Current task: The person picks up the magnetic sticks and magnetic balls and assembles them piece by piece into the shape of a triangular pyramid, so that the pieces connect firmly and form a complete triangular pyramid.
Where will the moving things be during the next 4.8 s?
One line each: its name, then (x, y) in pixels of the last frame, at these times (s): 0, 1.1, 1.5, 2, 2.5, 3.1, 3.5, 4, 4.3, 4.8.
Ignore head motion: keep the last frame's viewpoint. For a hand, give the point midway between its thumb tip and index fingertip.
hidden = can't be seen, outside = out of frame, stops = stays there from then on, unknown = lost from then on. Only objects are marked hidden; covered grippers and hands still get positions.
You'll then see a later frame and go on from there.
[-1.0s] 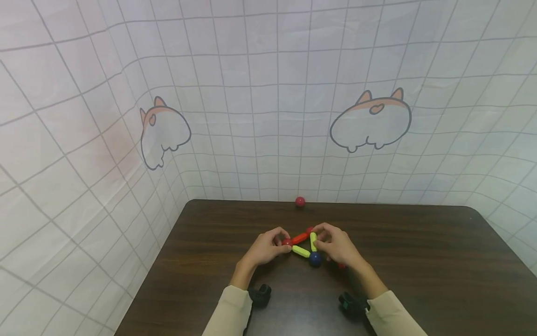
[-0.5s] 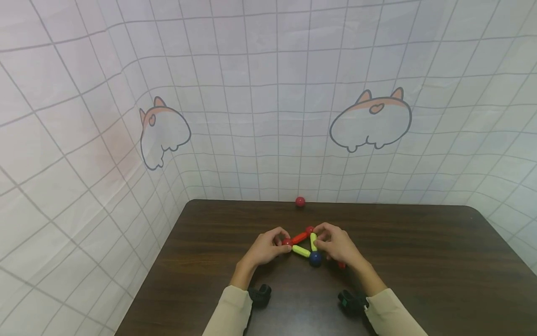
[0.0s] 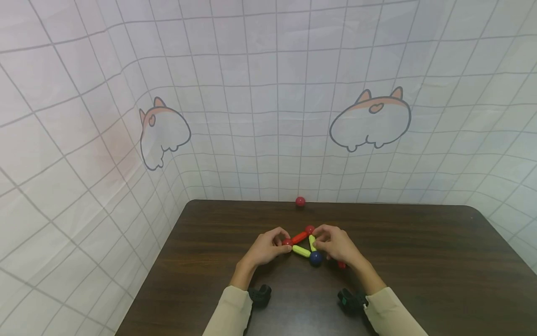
yellow magnetic stick: hidden hidden hidden hidden (354, 255) (354, 254) (358, 250) (354, 241) (348, 236) (337, 235)
right hand: (311, 236) (313, 238) (313, 241) (314, 240) (342, 233) (349, 244) (349, 243) (349, 234) (344, 232) (333, 230)

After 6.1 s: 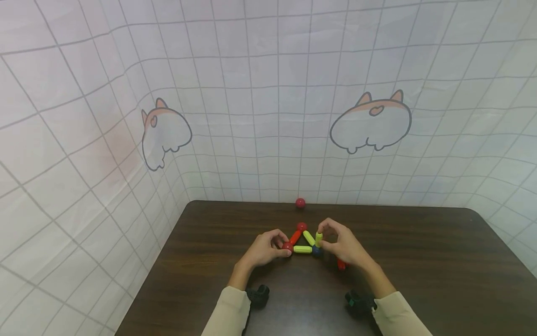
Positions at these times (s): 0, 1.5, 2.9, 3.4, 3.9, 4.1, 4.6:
yellow magnetic stick: (319, 240) (316, 242) (302, 249) (295, 252) (289, 249) stops
red magnetic stick: (347, 257) (347, 257) (351, 255) (351, 254) (348, 243) (341, 240) (326, 237)
left hand: (287, 244) (286, 242) (289, 235) (290, 236) (289, 232) (285, 232) (291, 245)
right hand: (315, 236) (326, 233) (342, 249) (345, 252) (342, 239) (336, 236) (321, 232)

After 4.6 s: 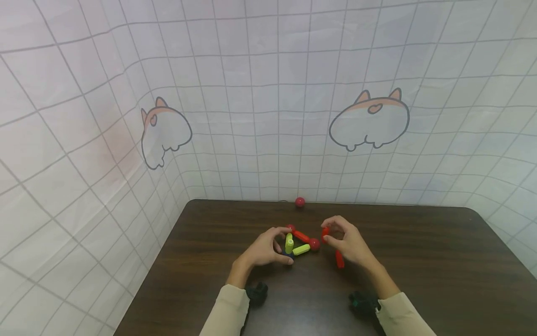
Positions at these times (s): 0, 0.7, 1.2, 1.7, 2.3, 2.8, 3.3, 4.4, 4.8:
yellow magnetic stick: (289, 246) (287, 243) (283, 238) (283, 236) (282, 235) stops
red magnetic stick: (326, 234) (317, 236) (314, 238) (312, 238) (311, 239) (310, 240) (309, 240) (304, 244) (304, 245)
red magnetic stick: (340, 260) (340, 260) (340, 260) (340, 260) (340, 260) (340, 260) (340, 260) (338, 248) (328, 239)
left hand: (291, 242) (289, 240) (285, 238) (283, 239) (282, 237) stops
right hand: (320, 230) (311, 232) (309, 237) (307, 237) (305, 238) (310, 236) (328, 234) (330, 247) (323, 238)

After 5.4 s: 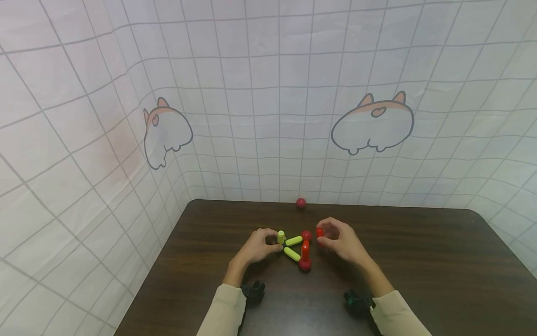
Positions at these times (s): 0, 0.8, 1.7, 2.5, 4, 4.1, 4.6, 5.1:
yellow magnetic stick: (281, 237) (283, 237) (283, 234) (283, 233) (288, 238) (288, 238) (290, 232) (299, 224)
red magnetic stick: (305, 251) (304, 255) (297, 255) (295, 255) (295, 256) (295, 256) (290, 251) (288, 237)
red magnetic stick: (321, 232) (310, 230) (312, 233) (311, 236) (308, 239) (308, 239) (309, 238) (310, 236)
right hand: (315, 231) (306, 227) (307, 231) (308, 235) (305, 238) (306, 239) (308, 240) (310, 240)

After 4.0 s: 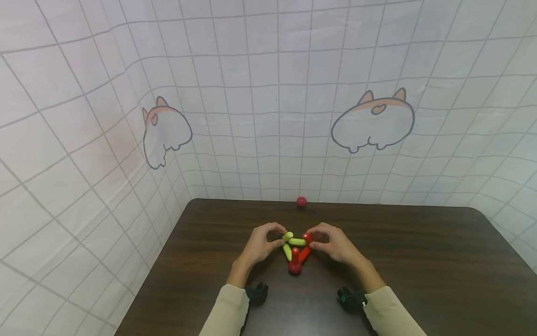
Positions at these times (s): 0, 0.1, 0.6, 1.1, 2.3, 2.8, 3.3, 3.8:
magnetic stick-and-ball triangle: (296, 250) (296, 250) (297, 247) (300, 240) stops
yellow magnetic stick: (288, 237) (288, 237) (290, 231) (299, 222) stops
red magnetic stick: (295, 255) (295, 255) (290, 249) (288, 236) stops

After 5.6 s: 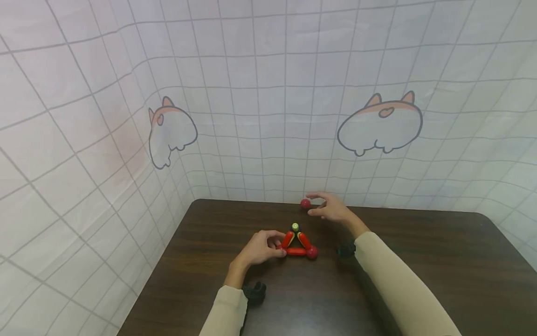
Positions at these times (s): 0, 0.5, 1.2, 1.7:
red magnetic ball: (305, 203) (305, 204) (317, 220) (324, 227)
right hand: (306, 203) (300, 204) (311, 220) (316, 225)

